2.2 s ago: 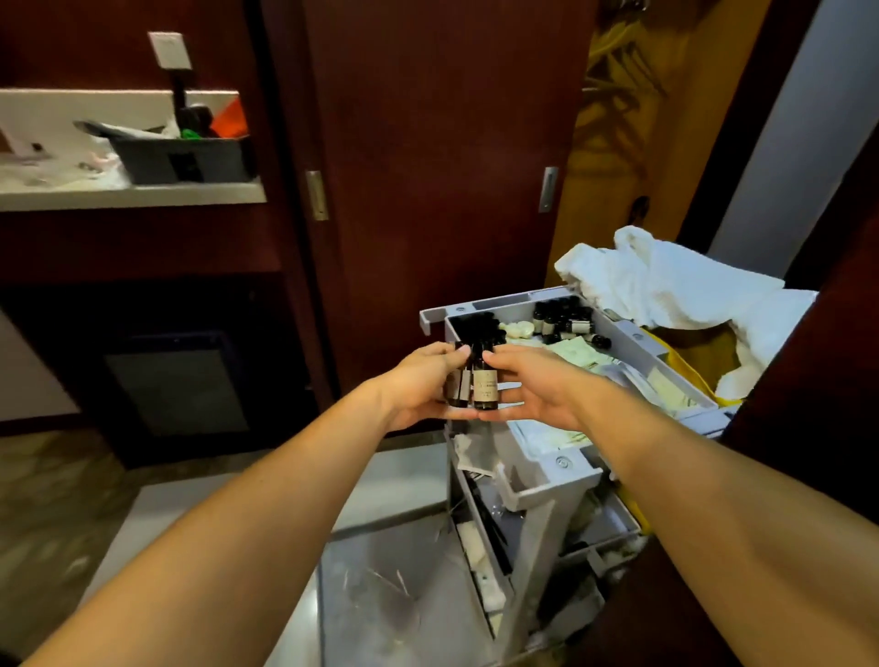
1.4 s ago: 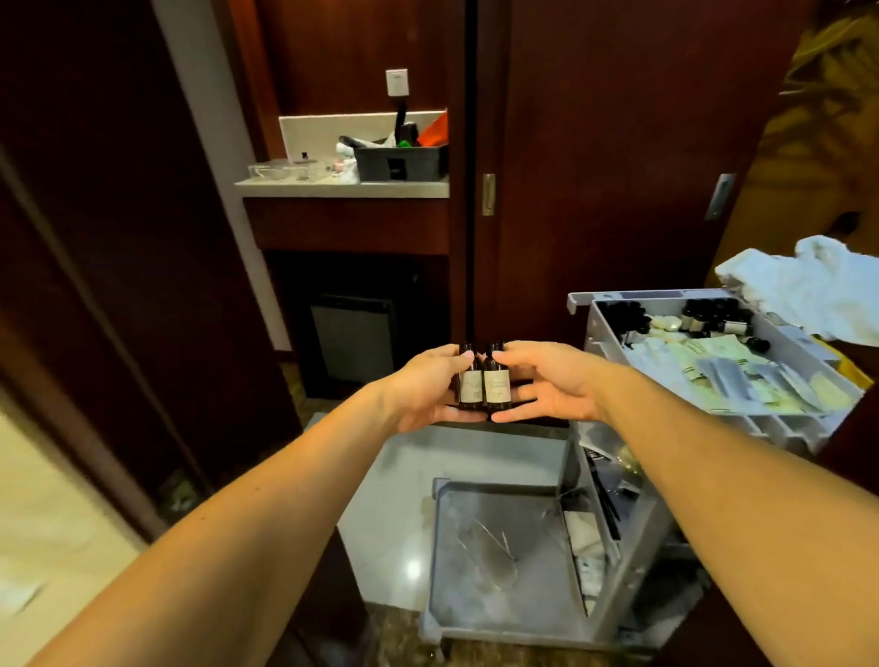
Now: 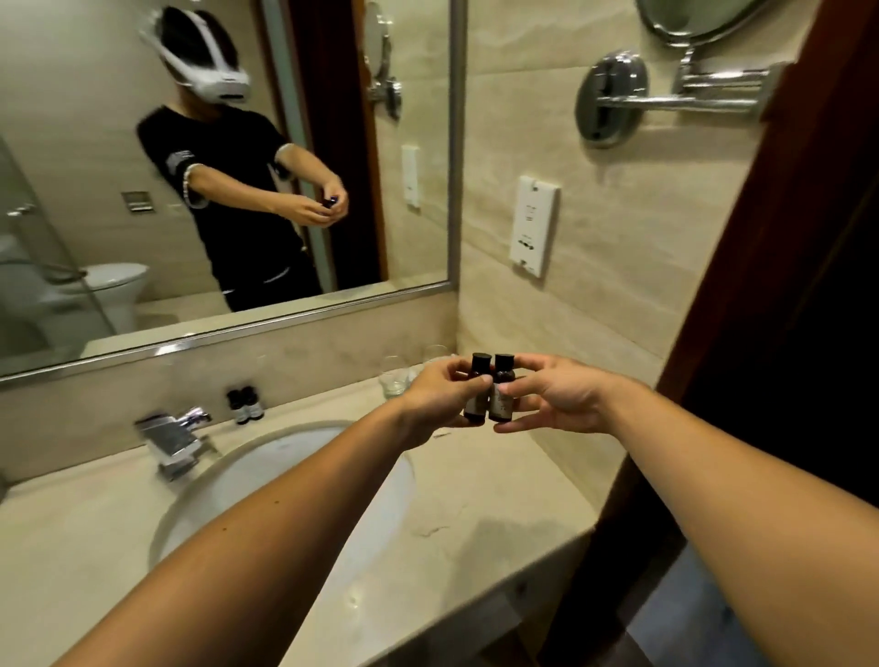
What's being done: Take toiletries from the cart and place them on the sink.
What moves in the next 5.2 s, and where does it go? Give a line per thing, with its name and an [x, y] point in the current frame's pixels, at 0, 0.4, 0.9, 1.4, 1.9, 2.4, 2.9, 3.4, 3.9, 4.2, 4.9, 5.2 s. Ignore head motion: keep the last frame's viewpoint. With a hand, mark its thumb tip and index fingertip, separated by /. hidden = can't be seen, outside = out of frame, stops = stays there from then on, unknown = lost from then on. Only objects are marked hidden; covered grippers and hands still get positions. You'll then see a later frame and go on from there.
small dark toiletry bottle: [478, 389] [381, 390] [301, 394] [276, 398] [280, 399] [277, 395] stops
small dark toiletry bottle: [501, 389] [401, 388] [317, 389] [292, 390] [293, 393] [290, 393] stops
left hand: [489, 382]/[493, 378] [387, 405]/[393, 389] [311, 405]/[312, 392] [287, 410]/[284, 396] [287, 410]/[283, 402] [279, 408]/[276, 413] [263, 405]/[266, 413] [271, 406]/[271, 413] [281, 416]/[276, 420] [273, 414]/[270, 411] [286, 448]/[286, 428] [338, 455]/[336, 424]
right hand: [499, 396]/[485, 373] [401, 399]/[383, 378] [318, 406]/[305, 386] [293, 407]/[290, 391] [295, 407]/[295, 394] [293, 408]/[295, 399] [293, 402]/[292, 402] [292, 403]/[291, 403] [300, 402]/[297, 397] [310, 387]/[300, 379] [348, 431]/[342, 402] [391, 459]/[391, 414]

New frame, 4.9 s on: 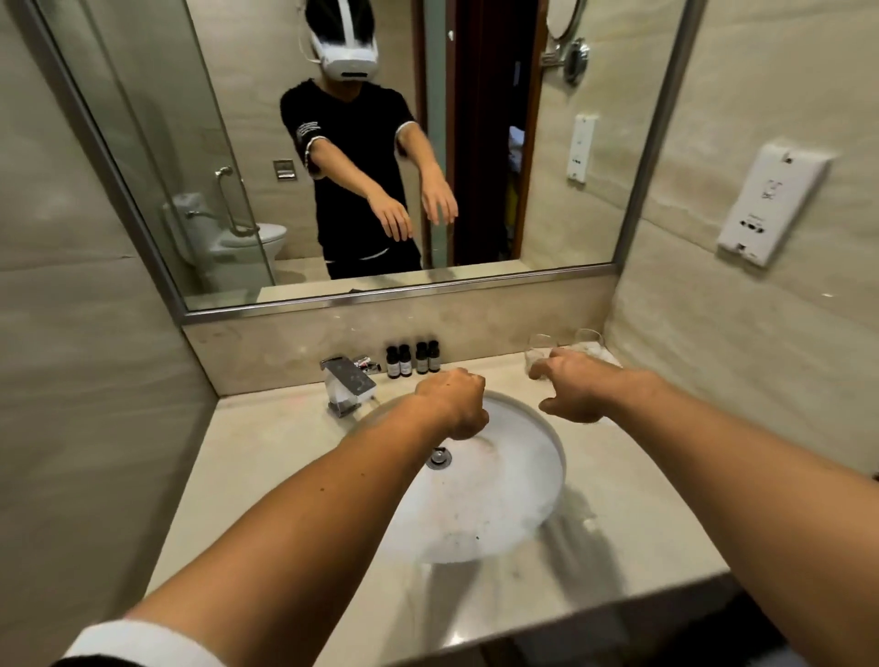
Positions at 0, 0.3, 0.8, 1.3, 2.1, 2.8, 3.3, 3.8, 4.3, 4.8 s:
left hand: [482, 406]/[476, 387] [549, 422]/[538, 391] outside/[857, 431] outside outside unknown
right hand: [541, 401]/[529, 371] [605, 435]/[596, 391] outside outside unknown

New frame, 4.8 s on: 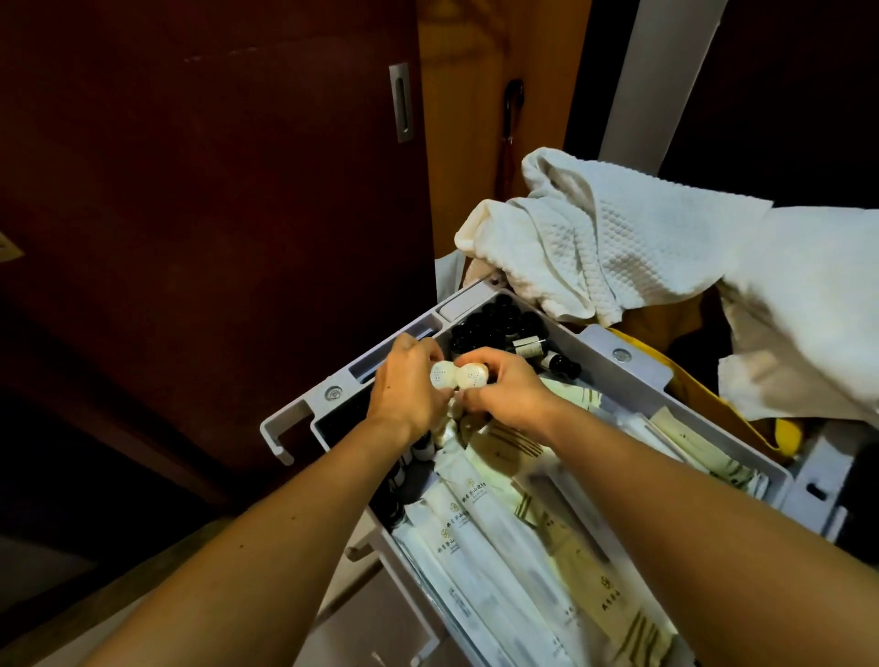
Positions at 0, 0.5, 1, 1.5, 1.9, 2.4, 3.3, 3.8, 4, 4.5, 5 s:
small round wrapped soap: [444, 374] [443, 377] [419, 435] [385, 604] outside hidden hidden hidden hidden hidden hidden
small round wrapped soap: [472, 375] [484, 375] [473, 437] [468, 561] outside hidden hidden hidden hidden hidden hidden
left hand: [456, 392]/[439, 362] [469, 407]/[449, 372] [436, 469]/[422, 419] [419, 639]/[385, 576] outside unknown
right hand: [459, 402]/[452, 369] [470, 386]/[465, 366] [464, 439]/[455, 422] [469, 610]/[424, 563] outside unknown

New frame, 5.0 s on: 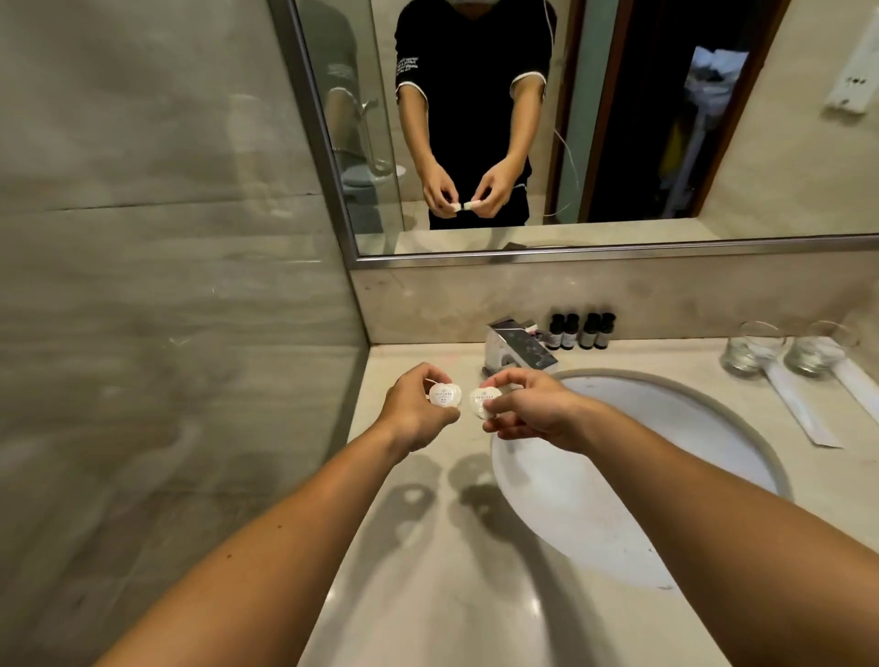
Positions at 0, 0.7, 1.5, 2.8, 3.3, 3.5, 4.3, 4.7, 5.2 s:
small round wrapped soap: [445, 396] [408, 406] [399, 392] [388, 351] stops
small round wrapped soap: [485, 402] [437, 400] [425, 385] [409, 367] [380, 367] stops
left hand: [455, 415]/[449, 389] [414, 409]/[406, 399] [405, 397]/[398, 379] [394, 359]/[380, 343] [369, 375]/[369, 359] [373, 375]/[372, 358] [422, 397]/[416, 380] [532, 436]/[524, 395] outside
right hand: [486, 410]/[481, 394] [435, 404]/[441, 394] [420, 398]/[422, 377] [402, 377]/[413, 362] [379, 376]/[389, 361] [383, 377]/[390, 365] [455, 386]/[456, 359] [586, 451]/[588, 403] outside

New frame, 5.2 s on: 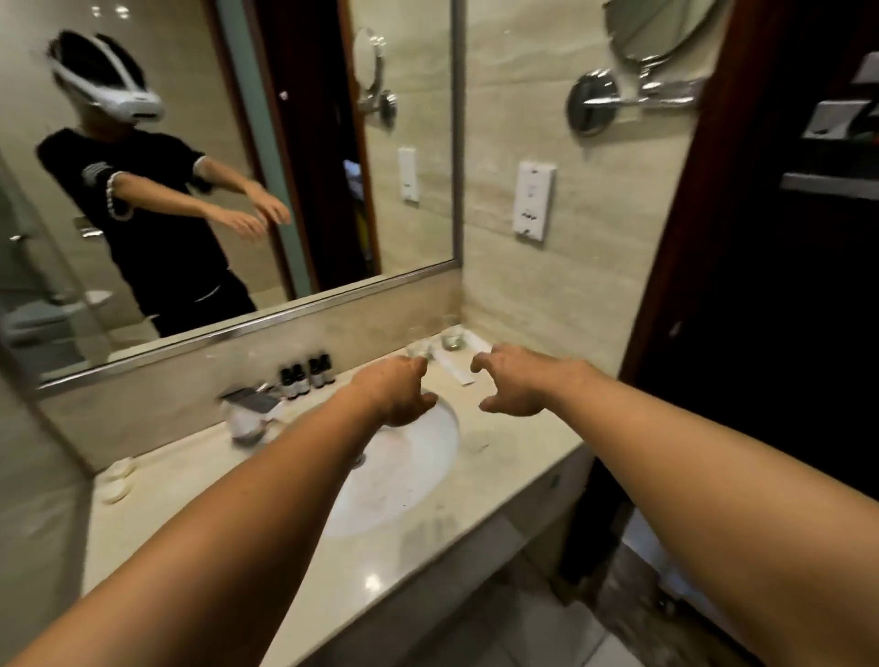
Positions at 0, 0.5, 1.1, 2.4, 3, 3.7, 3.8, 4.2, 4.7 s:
left hand: [434, 392]/[420, 369] [700, 400]/[674, 373] outside outside outside outside outside outside outside
right hand: [479, 403]/[473, 365] [761, 425]/[739, 375] outside outside outside outside outside outside outside

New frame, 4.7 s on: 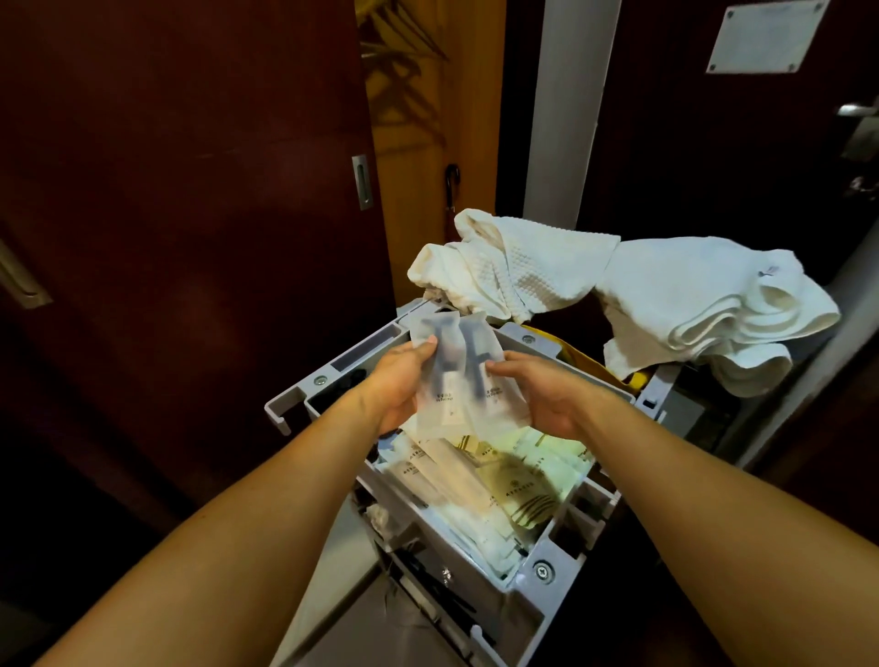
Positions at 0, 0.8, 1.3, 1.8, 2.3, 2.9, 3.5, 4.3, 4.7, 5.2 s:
translucent razor kit packet: [441, 375] [397, 458] outside hidden hidden hidden hidden hidden hidden hidden
translucent razor kit packet: [492, 375] [467, 440] outside hidden hidden hidden hidden hidden hidden hidden
left hand: [434, 343]/[450, 347] [374, 429]/[395, 418] outside unknown
right hand: [483, 368]/[472, 361] [453, 425]/[435, 423] [349, 665]/outside unknown

